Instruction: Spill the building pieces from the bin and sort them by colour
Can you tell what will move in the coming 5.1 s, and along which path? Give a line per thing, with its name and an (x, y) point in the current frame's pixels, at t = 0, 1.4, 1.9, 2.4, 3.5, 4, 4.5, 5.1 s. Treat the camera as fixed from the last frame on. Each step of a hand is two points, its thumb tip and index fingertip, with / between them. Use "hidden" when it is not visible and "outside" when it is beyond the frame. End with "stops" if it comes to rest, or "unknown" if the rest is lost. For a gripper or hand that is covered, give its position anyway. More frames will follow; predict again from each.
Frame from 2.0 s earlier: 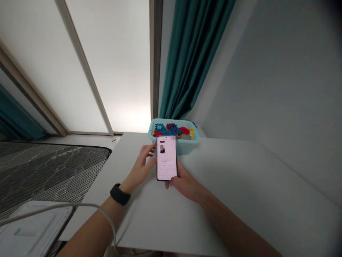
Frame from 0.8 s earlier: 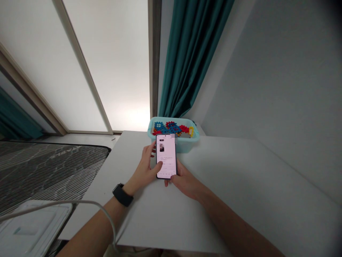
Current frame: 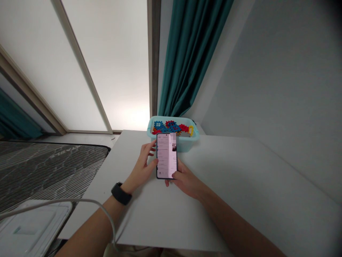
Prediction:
left hand: (157, 159)/(156, 140) (163, 166)/(160, 141) (166, 168)/(161, 142) (159, 157)/(162, 145) (157, 155)/(159, 147) (157, 153)/(154, 150) (158, 156)/(160, 148) (167, 167)/(159, 142)
right hand: (168, 177)/(162, 155) (171, 169)/(168, 151) (173, 161)/(168, 150) (176, 154)/(164, 156) (173, 158)/(164, 157) (164, 168)/(161, 160) (175, 155)/(161, 156) (173, 158)/(158, 155)

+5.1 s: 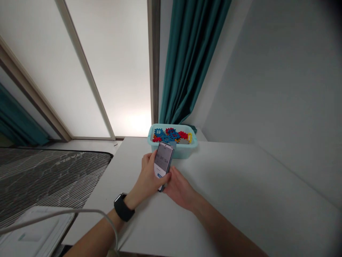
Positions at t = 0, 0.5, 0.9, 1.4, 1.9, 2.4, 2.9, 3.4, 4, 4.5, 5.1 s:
black smartphone: (164, 161) (95, 151) (93, 175) (92, 179) (89, 182) stops
left hand: (166, 174)/(158, 150) (102, 157)/(89, 146) (95, 181)/(86, 173) (94, 168)/(89, 164) (149, 143)/(146, 134) (157, 152)/(156, 143) (155, 154)/(154, 148) (165, 174)/(170, 170) stops
right hand: (170, 165)/(156, 163) (176, 171)/(172, 163) (176, 171)/(173, 163) (178, 170)/(173, 163) (193, 150)/(194, 141) (188, 151)/(187, 143) (190, 159)/(192, 151) (182, 172)/(176, 168) stops

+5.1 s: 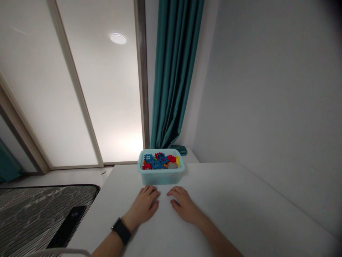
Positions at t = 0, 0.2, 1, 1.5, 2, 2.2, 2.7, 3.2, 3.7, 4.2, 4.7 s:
bunch of colourful building pieces: (160, 161) (160, 161) (160, 161) (160, 161) (161, 166) (161, 170) stops
left hand: (156, 203)/(161, 198) (156, 203)/(161, 198) (156, 204)/(162, 198) (138, 165)/(138, 164) (142, 174)/(141, 166) (142, 182)/(135, 166) (143, 190)/(135, 169) (144, 191)/(136, 171) (145, 190)/(137, 171) (146, 187)/(137, 173) (144, 185)/(137, 173)
right hand: (174, 203)/(167, 198) (173, 202)/(167, 198) (174, 203)/(166, 198) (178, 173)/(176, 163) unknown

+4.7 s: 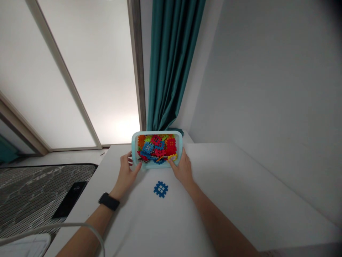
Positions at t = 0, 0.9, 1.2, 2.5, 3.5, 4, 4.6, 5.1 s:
light blue plastic bin: (157, 150) (158, 152) (157, 152) (157, 150) (156, 147) (156, 143) stops
bunch of colourful building pieces: (157, 150) (158, 159) (161, 168) (159, 176) (158, 172) (157, 165) stops
left hand: (140, 162)/(133, 152) (151, 171)/(155, 158) (155, 180)/(162, 165) (159, 180)/(156, 159) (159, 182)/(155, 159) (158, 173)/(155, 152) (155, 171)/(153, 155) (156, 173)/(150, 152)
right hand: (170, 159)/(182, 146) (169, 160)/(185, 146) (170, 160)/(185, 146) (165, 170)/(160, 156) (161, 175)/(158, 158) (161, 166)/(158, 152) (167, 165)/(161, 159) (162, 168)/(160, 153)

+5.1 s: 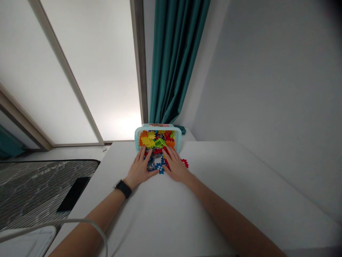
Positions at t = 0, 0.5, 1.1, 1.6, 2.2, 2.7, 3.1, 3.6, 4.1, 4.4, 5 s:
light blue plastic bin: (158, 138) (158, 138) (158, 139) (157, 139) (166, 139) (167, 138) (157, 138) stops
left hand: (158, 170)/(152, 149) (156, 167)/(151, 149) (140, 158)/(138, 146) (140, 157)/(138, 145) (148, 164)/(147, 148) (148, 163)/(148, 147) (140, 158)/(138, 145) (140, 157)/(136, 144) (145, 161)/(140, 145) (159, 178)/(159, 159) (149, 170)/(151, 161)
right hand: (164, 165)/(162, 150) (165, 163)/(164, 149) (177, 158)/(178, 145) (176, 157)/(178, 144) (183, 153)/(183, 145) (182, 152)/(182, 148) (176, 155)/(173, 149) (177, 156)/(174, 147) (164, 166)/(163, 152) (162, 175)/(163, 158) (168, 170)/(165, 163)

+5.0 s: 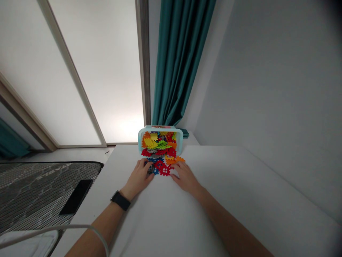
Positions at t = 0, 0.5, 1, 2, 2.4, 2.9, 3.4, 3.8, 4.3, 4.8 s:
blue gear-shaped building piece: hidden hidden hidden (143, 167) (143, 167) (143, 167) (142, 167) (143, 166) (143, 166) (135, 162)
left hand: (153, 174)/(155, 165) (150, 173)/(151, 164) (151, 169)/(152, 163) (153, 186)/(155, 188) (154, 186)/(155, 189) (138, 171)/(139, 167) (141, 172)/(142, 166) (140, 171)/(141, 166) (141, 172)/(142, 167) (135, 167)/(134, 161)
right hand: (172, 175)/(169, 168) (178, 170)/(175, 163) (174, 170)/(171, 164) (169, 187)/(167, 190) (169, 187)/(167, 190) (169, 186)/(167, 191) (169, 186)/(167, 191) (169, 187)/(167, 190) (169, 187)/(167, 191) (169, 187)/(166, 188)

